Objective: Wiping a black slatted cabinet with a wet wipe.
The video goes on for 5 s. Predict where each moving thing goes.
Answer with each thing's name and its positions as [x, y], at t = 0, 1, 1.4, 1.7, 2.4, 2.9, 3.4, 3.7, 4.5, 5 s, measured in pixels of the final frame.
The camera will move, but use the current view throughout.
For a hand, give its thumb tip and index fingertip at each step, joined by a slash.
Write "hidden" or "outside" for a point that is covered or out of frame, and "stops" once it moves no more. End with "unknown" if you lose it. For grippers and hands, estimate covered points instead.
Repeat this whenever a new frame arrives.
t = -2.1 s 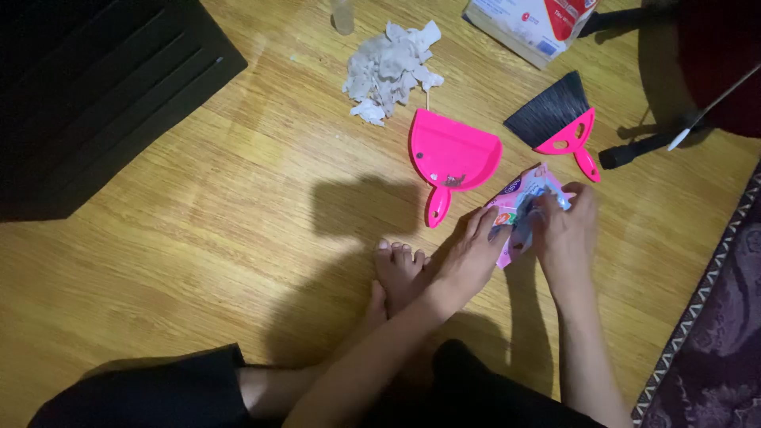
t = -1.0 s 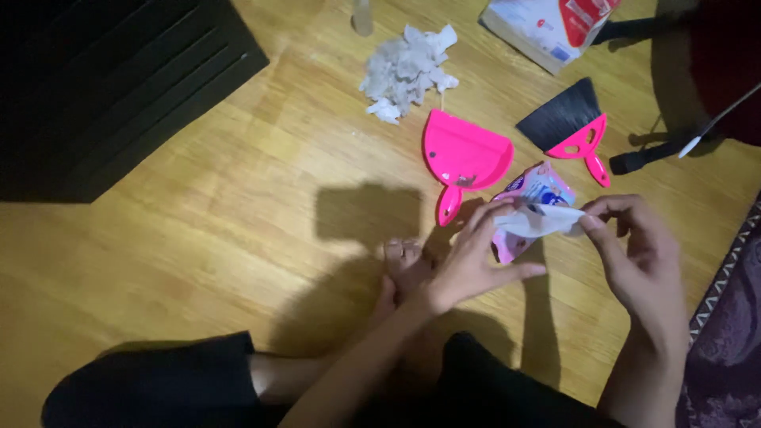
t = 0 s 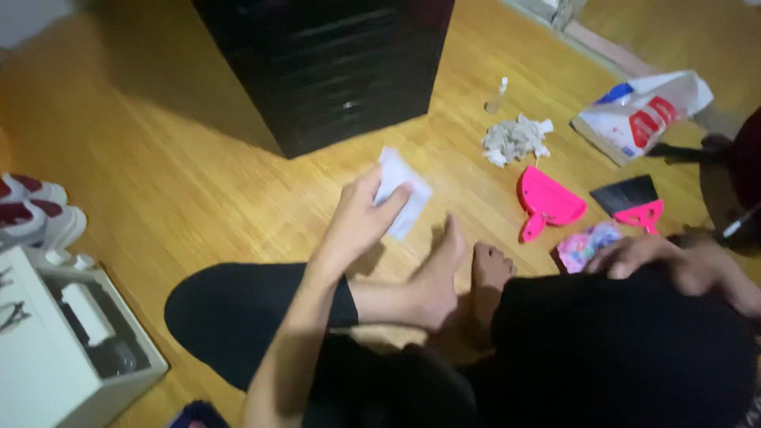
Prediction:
white wet wipe: [403, 193] [414, 161] [402, 154] [375, 147] [359, 156] [354, 165] [367, 167] [372, 161] [240, 90] [254, 14]
left hand: [407, 182]/[401, 173] [393, 132]/[393, 140] [395, 134]/[398, 139] [328, 147]/[342, 144] [362, 164]/[349, 148] [318, 172]/[309, 166] [328, 175]/[307, 157] [322, 158]/[314, 150] [251, 93]/[238, 85] [243, 10]/outside
right hand: [748, 303]/[672, 297] [435, 160]/[433, 159] [425, 177]/[406, 153] [420, 140]/[397, 140] [392, 154]/[388, 153] [417, 143]/[411, 148] [421, 149]/[414, 152] [427, 148]/[423, 159] [527, 182]/[507, 157] [424, 184]/[413, 173]

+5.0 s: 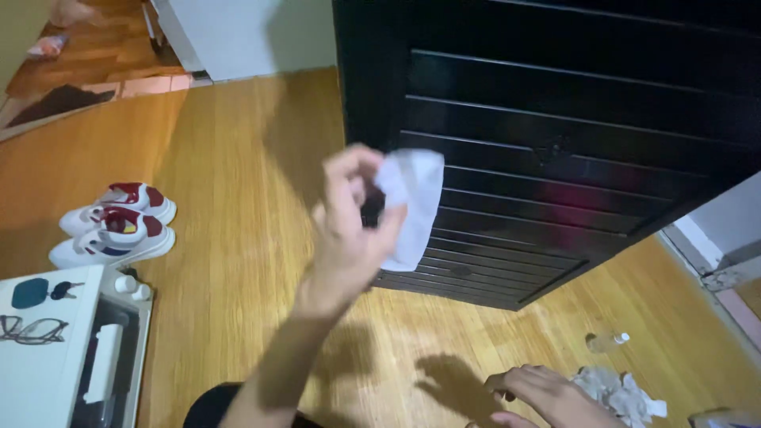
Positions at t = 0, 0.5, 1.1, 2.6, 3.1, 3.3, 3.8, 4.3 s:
white wet wipe: [410, 207] [401, 65] outside outside [333, 2] outside outside outside
left hand: [402, 195]/[374, 160] outside [369, 3]/outside [453, 70]/outside [435, 62]/outside [456, 55]/outside [558, 97]/outside [527, 88]/[606, 3]
right hand: [500, 418]/[492, 384] [495, 402]/[490, 380] [483, 390]/[481, 370] unknown

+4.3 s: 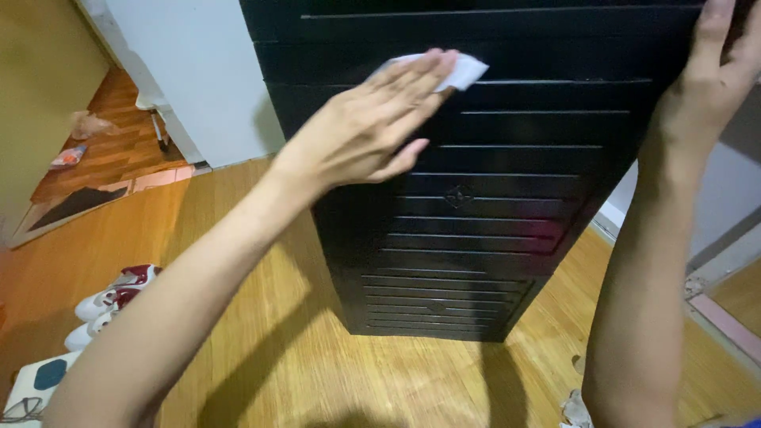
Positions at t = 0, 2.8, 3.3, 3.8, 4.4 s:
white wet wipe: [440, 71] [351, 67] [399, 72] [419, 102] [426, 116]
left hand: [415, 137]/[446, 77] [389, 138]/[365, 71] [432, 150]/[413, 90] [398, 97]/[413, 55] [417, 103]/[430, 74]

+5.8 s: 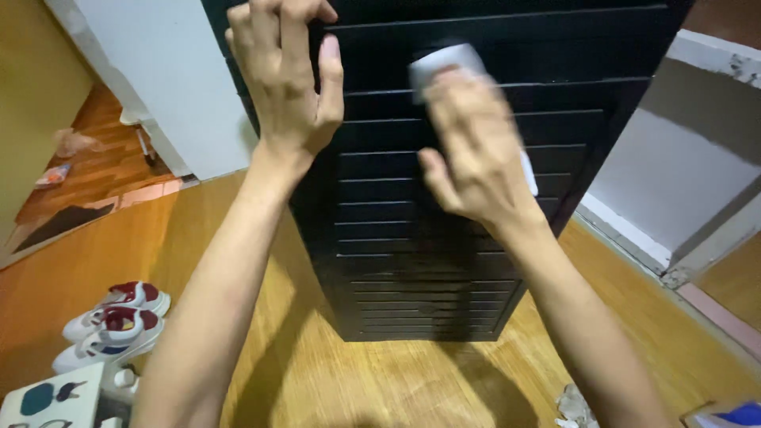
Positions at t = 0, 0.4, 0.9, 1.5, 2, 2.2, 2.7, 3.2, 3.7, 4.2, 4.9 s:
white wet wipe: [458, 86] [496, 80] [490, 82] [595, 111] [546, 106] [504, 115] [589, 101] [566, 73] [458, 60] [268, 103] [257, 141]
left hand: [328, 46]/[323, 14] [330, 51]/[338, 21] [338, 58]/[340, 17] [271, 110]/[222, 83] [263, 108]/[233, 75] [268, 111]/[232, 72] [271, 109]/[238, 73] [263, 117]/[232, 76] [234, 174]/[274, 200] [363, 324]/[372, 335] [369, 352]/[368, 341]
right hand: [432, 144]/[445, 78] [492, 132]/[510, 75] [488, 140]/[498, 83] [581, 127]/[612, 67] [530, 130]/[550, 74] [502, 133]/[514, 78] [585, 118]/[603, 57] [556, 115]/[581, 51] [442, 124]/[452, 60] [271, 135]/[249, 79] [256, 138]/[210, 84]

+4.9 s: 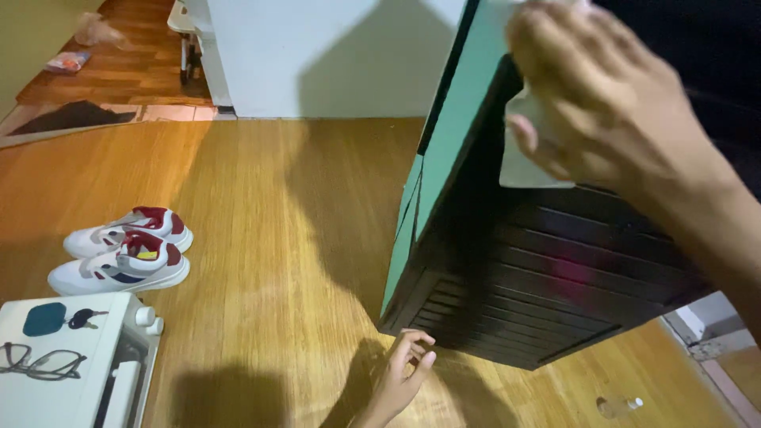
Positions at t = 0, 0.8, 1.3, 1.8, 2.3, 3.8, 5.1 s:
white wet wipe: [533, 119] [474, 150] [500, 139] [462, 210] [450, 216] [431, 243] [439, 228]
right hand: [521, 114]/[528, 39] [471, 190]/[463, 124] [490, 183]/[497, 115] [469, 233]/[464, 176] [463, 240]/[448, 184] [442, 267]/[431, 222] [447, 260]/[444, 211]

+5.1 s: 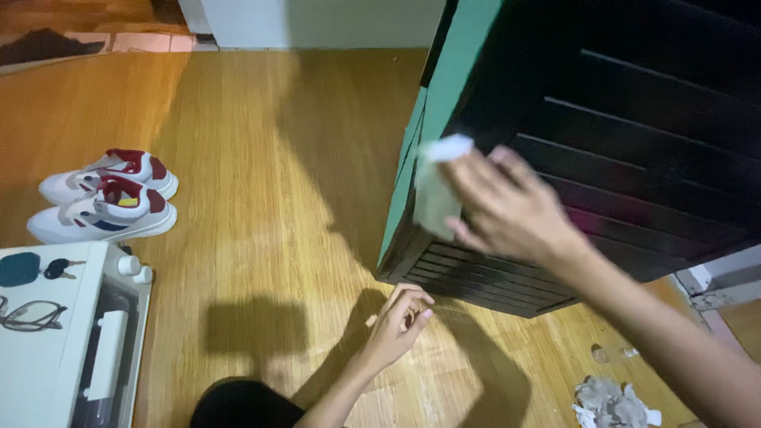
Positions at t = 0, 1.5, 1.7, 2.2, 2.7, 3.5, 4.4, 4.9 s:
white wet wipe: [439, 184] [462, 132] [487, 70] [475, 102] [491, 149] [475, 184] [442, 231] [441, 217]
right hand: [446, 223]/[444, 165] [472, 184]/[487, 107] [552, 94]/[581, 11] [486, 149]/[499, 77] [478, 162]/[487, 120] [485, 196]/[487, 154] [449, 254]/[445, 207] [451, 251]/[439, 206]

